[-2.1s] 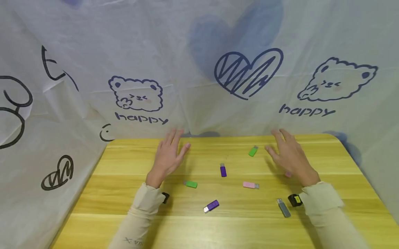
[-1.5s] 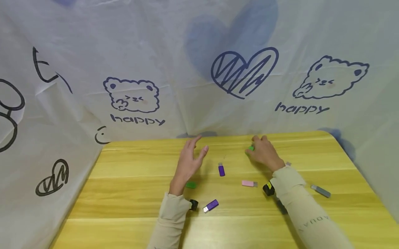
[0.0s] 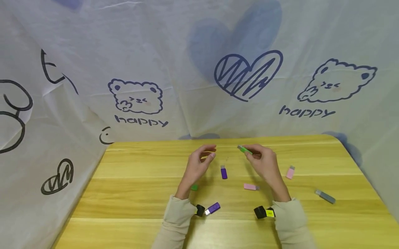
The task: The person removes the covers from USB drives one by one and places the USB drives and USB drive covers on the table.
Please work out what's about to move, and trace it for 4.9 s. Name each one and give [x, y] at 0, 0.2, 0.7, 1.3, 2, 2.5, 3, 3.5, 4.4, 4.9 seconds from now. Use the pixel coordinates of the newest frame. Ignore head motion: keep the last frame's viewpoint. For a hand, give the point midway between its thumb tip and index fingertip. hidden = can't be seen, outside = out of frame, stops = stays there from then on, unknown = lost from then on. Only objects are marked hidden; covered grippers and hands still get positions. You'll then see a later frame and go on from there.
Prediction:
green USB drive: [245, 150] [236, 151] [226, 155] [223, 155] [229, 155] [242, 153] stops
clear USB cap: [239, 147] [233, 147] [222, 152] [220, 153] [210, 148] [211, 153] [212, 156] [214, 159] [230, 152] [234, 152]
left hand: [213, 149] [215, 149] [220, 152] [218, 152] [209, 148] [209, 152] [211, 154] [212, 157] [227, 150] [231, 150]
right hand: [241, 148] [234, 150] [225, 154] [222, 154] [228, 153] [239, 149] [239, 148] [239, 148] [268, 153] [286, 155]

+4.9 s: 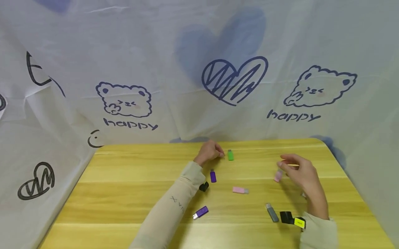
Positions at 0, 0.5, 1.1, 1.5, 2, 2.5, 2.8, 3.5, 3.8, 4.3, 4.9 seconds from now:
pink USB drive: [278, 176] [278, 176] [278, 176] [278, 176] [278, 172] [279, 173] [280, 169] [247, 158] [233, 160] [222, 162] [220, 163]
clear USB cap: [280, 170] [280, 170] [280, 170] [279, 170] [278, 170] [277, 170] [277, 166] [244, 154] [229, 157] [219, 159] [217, 160]
left hand: [221, 153] [221, 153] [211, 150] [203, 152] [198, 152] [201, 153] [201, 153] [207, 154] [211, 155] [215, 157] [214, 159]
right hand: [274, 158] [278, 160] [277, 161] [274, 163] [272, 168] [273, 170] [271, 166] [242, 156] [228, 157] [220, 160] [218, 161]

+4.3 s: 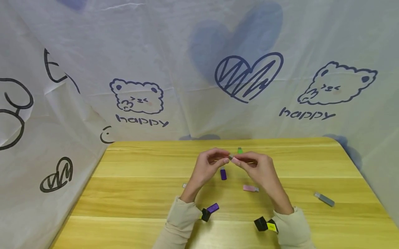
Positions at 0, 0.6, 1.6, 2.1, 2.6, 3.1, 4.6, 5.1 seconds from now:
pink USB drive: [234, 160] [233, 161] [232, 162] [232, 162] [233, 162] [243, 161] [259, 152] [260, 153]
clear USB cap: [231, 157] [228, 158] [228, 159] [228, 159] [228, 159] [215, 153] [224, 160] [236, 155]
left hand: [226, 155] [226, 156] [225, 157] [225, 157] [226, 158] [212, 151] [221, 159] [233, 153]
right hand: [231, 158] [229, 159] [229, 160] [229, 160] [229, 161] [240, 159] [256, 149] [271, 145]

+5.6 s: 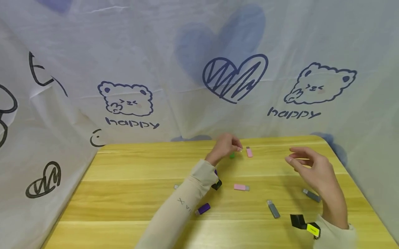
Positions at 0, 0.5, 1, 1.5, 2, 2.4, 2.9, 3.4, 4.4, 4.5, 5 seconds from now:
gray USB drive: [312, 196] [312, 196] [312, 196] [312, 196] [312, 196] [309, 192] [304, 177] [280, 159] [236, 161] stops
clear USB cap: [305, 192] [305, 192] [305, 192] [305, 192] [305, 192] [305, 190] [300, 175] [277, 156] [232, 159] stops
left hand: [237, 148] [241, 152] [241, 148] [228, 145] [217, 151] [215, 151] [215, 151] [219, 152] [230, 158] stops
right hand: [282, 151] [302, 156] [305, 159] [305, 169] [302, 186] [302, 188] [296, 176] [273, 158] [235, 160] stops

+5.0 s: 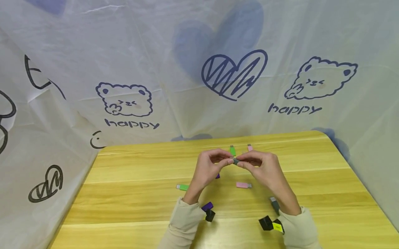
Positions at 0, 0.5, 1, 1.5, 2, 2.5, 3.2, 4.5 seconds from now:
gray USB drive: [236, 161] [243, 159] [223, 151] [214, 150] stops
clear USB cap: [233, 159] [216, 153] [208, 152] [203, 152] [202, 153] [203, 154] [206, 152] hidden
left hand: [230, 157] [213, 151] [206, 150] [202, 150] [200, 151] [201, 152] [204, 149] [204, 148]
right hand: [234, 159] [241, 157] [220, 148] [212, 148] [212, 148] [229, 142] [269, 156] [276, 160]

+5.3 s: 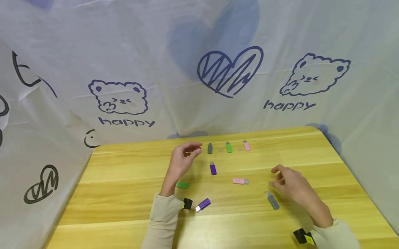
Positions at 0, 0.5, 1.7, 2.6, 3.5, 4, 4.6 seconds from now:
gray USB drive: [272, 201] [271, 199] [244, 156] [222, 154] [221, 157] stops
left hand: [200, 146] [202, 147] [210, 150] [216, 151] [215, 153] stops
right hand: [265, 175] [263, 192] [241, 155] [223, 153] [220, 156] stops

